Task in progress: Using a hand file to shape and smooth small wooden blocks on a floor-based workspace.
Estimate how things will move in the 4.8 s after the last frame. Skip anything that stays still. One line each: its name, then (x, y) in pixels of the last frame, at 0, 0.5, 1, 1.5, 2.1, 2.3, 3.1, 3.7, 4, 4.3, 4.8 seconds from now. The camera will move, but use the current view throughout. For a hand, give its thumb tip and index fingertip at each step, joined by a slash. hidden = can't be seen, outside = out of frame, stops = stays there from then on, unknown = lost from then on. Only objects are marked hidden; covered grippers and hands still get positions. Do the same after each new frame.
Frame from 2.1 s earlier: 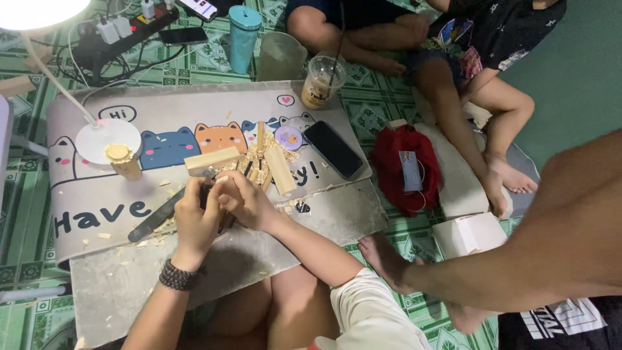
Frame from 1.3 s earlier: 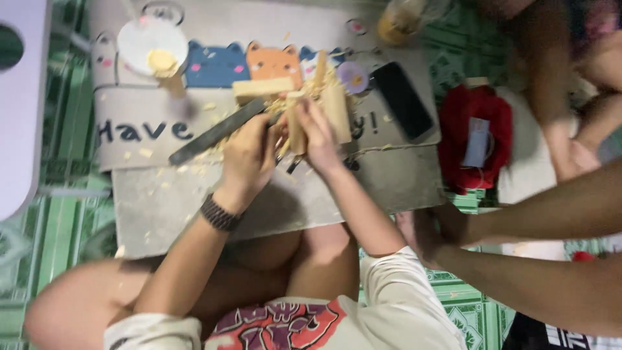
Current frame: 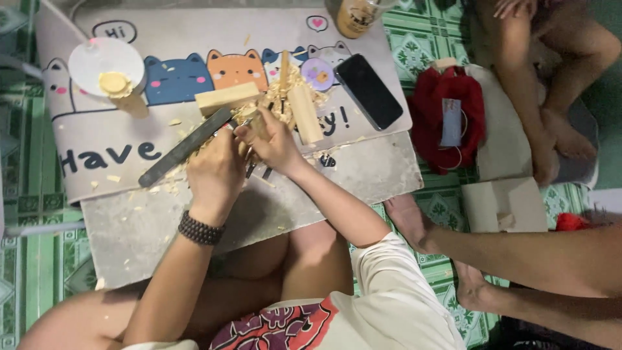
partly carved wooden block: (258, 124) (253, 125) (252, 123) (251, 123) (253, 128) (247, 127) (249, 123) (253, 124) (247, 137) (251, 126) (249, 135)
black-handled carving knife: (236, 129) (232, 127) (235, 130) (233, 129) (234, 131) (226, 132) (231, 129) (217, 138) (205, 138) (214, 137) (215, 141)
left hand: (245, 139)/(232, 148) (240, 141)/(230, 145) (235, 144)/(233, 141) (233, 139)/(229, 140) (240, 147)/(238, 144) (229, 137)/(225, 147) (229, 140)/(225, 130) (232, 135)/(222, 116) (222, 123)/(227, 127) (221, 127)/(229, 127) (228, 134)/(234, 140)
right hand: (237, 135)/(247, 123) (235, 122)/(242, 127) (235, 117)/(244, 126) (237, 125)/(234, 117) (239, 123)/(244, 129) (229, 136)/(235, 124) (236, 129)/(234, 115) (248, 135)/(238, 112) (241, 146)/(234, 118) (240, 136)/(236, 110) (240, 151)/(236, 119)

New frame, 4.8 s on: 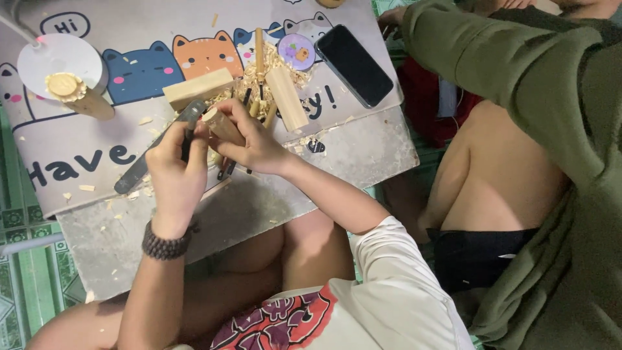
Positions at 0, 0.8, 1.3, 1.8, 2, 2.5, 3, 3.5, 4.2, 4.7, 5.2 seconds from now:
black-handled carving knife: (188, 139) (202, 141) (195, 138) (207, 130) (211, 131) (210, 128) (202, 125) (174, 124) (212, 125) (213, 129) (197, 125)
left hand: (201, 130)/(209, 136) (203, 147)/(194, 146) (200, 143)/(194, 140) (206, 139)/(204, 138) (210, 142)/(204, 143) (210, 141)/(204, 142) (201, 145)/(197, 143) (179, 143)/(166, 92) (214, 132)/(209, 127) (210, 136)/(206, 141) (198, 128)/(198, 133)
right hand: (218, 147)/(208, 113) (208, 143)/(198, 120) (210, 145)/(203, 119) (228, 124)/(214, 93) (222, 131)/(211, 98) (218, 126)/(214, 106) (206, 138)/(206, 137) (228, 121)/(222, 106) (227, 116)/(205, 100) (212, 127)/(214, 121) (213, 131)/(214, 122)

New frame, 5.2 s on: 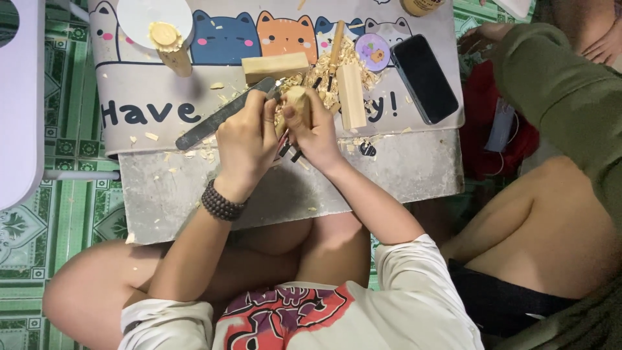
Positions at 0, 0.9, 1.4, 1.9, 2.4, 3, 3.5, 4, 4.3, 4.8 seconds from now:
partly carved wooden block: (298, 107) (277, 123) (283, 129) (288, 98) (288, 95) (291, 99) (290, 102) (291, 105) (294, 102) (295, 108)
black-handled carving knife: (270, 98) (247, 99) (256, 113) (264, 109) (273, 105) (273, 105) (272, 107) (269, 103) (275, 108) (276, 111)
left hand: (271, 101)/(268, 106) (278, 102)/(268, 104) (291, 116)/(270, 114) (270, 114)/(258, 120) (270, 120)/(266, 117) (266, 116)/(268, 117) (260, 118)/(267, 116) (271, 115)/(262, 116) (277, 115)/(267, 119) (275, 119)/(268, 121)
right hand: (283, 107)/(284, 99) (416, 349)/(398, 333) (295, 171)/(301, 122) (281, 108)/(281, 75) (272, 107)/(283, 73) (276, 103)/(284, 82) (278, 99)/(283, 83) (273, 98)/(279, 95) (278, 101)/(281, 87) (279, 105)/(282, 97)

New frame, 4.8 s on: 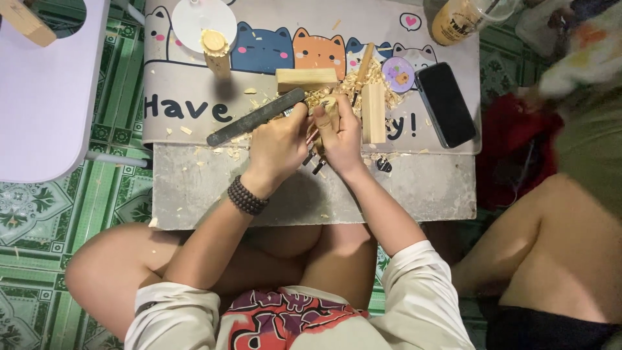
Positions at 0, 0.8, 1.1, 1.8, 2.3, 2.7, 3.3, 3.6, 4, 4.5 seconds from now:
right hand: (317, 109)/(319, 102) (317, 106)/(319, 98) (316, 105)/(316, 108) (316, 110)/(325, 84) (318, 104)/(319, 101) (315, 107)/(319, 95) (313, 110)/(324, 89) (311, 112)/(318, 95) (313, 111)/(320, 107) (315, 109)/(320, 117)

